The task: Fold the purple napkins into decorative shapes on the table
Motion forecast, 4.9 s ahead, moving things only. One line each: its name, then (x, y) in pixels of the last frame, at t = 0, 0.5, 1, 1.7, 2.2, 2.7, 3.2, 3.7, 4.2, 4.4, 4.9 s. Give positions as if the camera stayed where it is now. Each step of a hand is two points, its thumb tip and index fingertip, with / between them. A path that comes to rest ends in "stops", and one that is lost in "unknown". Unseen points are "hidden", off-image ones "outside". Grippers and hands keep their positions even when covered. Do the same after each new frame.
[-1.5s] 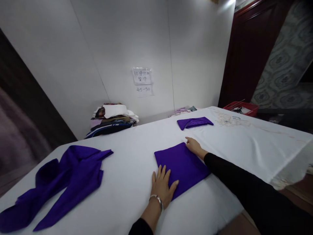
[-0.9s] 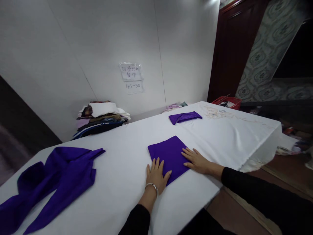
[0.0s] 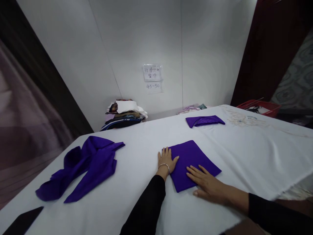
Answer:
purple cloth napkin: (188, 163) (188, 163) (187, 164) (167, 159) stops
left hand: (178, 156)/(170, 149) (178, 156)/(171, 149) (170, 158)/(163, 151) (151, 152)/(146, 146) (160, 179)/(154, 166) (162, 185)/(154, 169) unknown

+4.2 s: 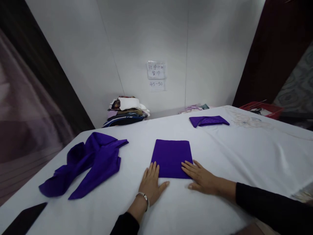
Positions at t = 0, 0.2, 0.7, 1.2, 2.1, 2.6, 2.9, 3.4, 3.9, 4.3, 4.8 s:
purple cloth napkin: (173, 157) (173, 157) (173, 157) (169, 158) (169, 166) (169, 166) (169, 166) (169, 166) (169, 166) (169, 164) (168, 163)
left hand: (168, 181)/(159, 166) (168, 181)/(159, 165) (173, 176)/(179, 172) (160, 168)/(163, 170) (162, 177)/(156, 167) (154, 161)/(150, 153) (155, 160)/(150, 153) (155, 160)/(149, 153) (154, 159)/(149, 152) (181, 189)/(181, 175) (174, 176)/(178, 175)
right hand: (190, 189)/(182, 169) (195, 168)/(190, 156) (184, 143)/(184, 140) (188, 148)/(189, 150) (160, 166)/(155, 157) (152, 160)/(150, 152) unknown

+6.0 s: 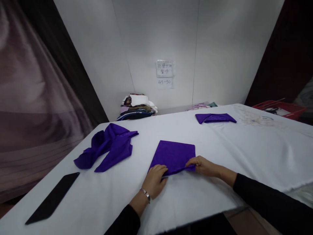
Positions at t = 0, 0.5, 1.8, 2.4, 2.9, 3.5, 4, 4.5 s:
purple cloth napkin: (174, 157) (168, 153) (166, 154) (166, 154) (166, 153) (165, 155) (165, 154) (166, 152)
left hand: (166, 178)/(170, 170) (152, 171)/(152, 162) (148, 170)/(149, 164) (146, 170)/(147, 164) (146, 170)/(146, 165) (140, 170)/(141, 169) (146, 173)/(147, 177) (158, 157)/(159, 155)
right hand: (191, 168)/(185, 170) (170, 144)/(170, 145) (166, 144)/(166, 140) stops

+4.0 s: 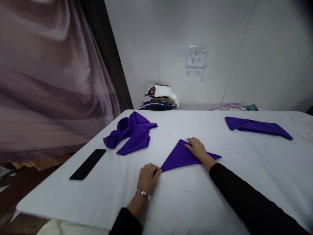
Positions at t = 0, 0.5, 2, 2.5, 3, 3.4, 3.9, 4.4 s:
left hand: (160, 170)/(160, 173) (175, 158)/(176, 155) (186, 150)/(181, 142) (185, 152)/(184, 141) (167, 156)/(163, 148) (153, 162)/(152, 157) (159, 173)/(159, 171) (157, 171)/(160, 170)
right hand: (186, 144)/(186, 140) (186, 144)/(186, 140) (202, 144)/(200, 138) (178, 150)/(177, 140) (177, 154)/(175, 143) stops

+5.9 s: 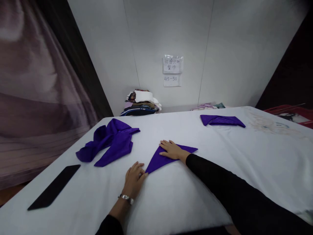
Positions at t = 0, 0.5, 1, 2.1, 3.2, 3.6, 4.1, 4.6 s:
left hand: (145, 173)/(144, 176) (144, 173)/(145, 176) (150, 161)/(152, 160) (170, 155)/(161, 146) (171, 156)/(163, 145) (167, 158)/(159, 148) (133, 172)/(133, 167) (142, 178)/(143, 179)

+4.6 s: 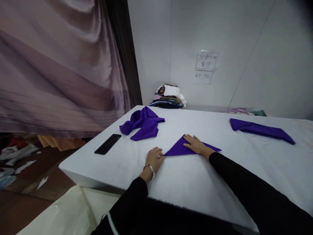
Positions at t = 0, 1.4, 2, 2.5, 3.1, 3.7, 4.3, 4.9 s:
purple cloth napkin: (186, 148) (186, 148) (186, 148) (186, 149) (185, 160) (193, 154) stops
left hand: (164, 156)/(164, 157) (188, 153)/(185, 143) (191, 156)/(183, 143) (192, 159)/(182, 146) (176, 152)/(182, 154) (172, 153)/(179, 152) (182, 147)/(178, 151) (181, 150)/(178, 153)

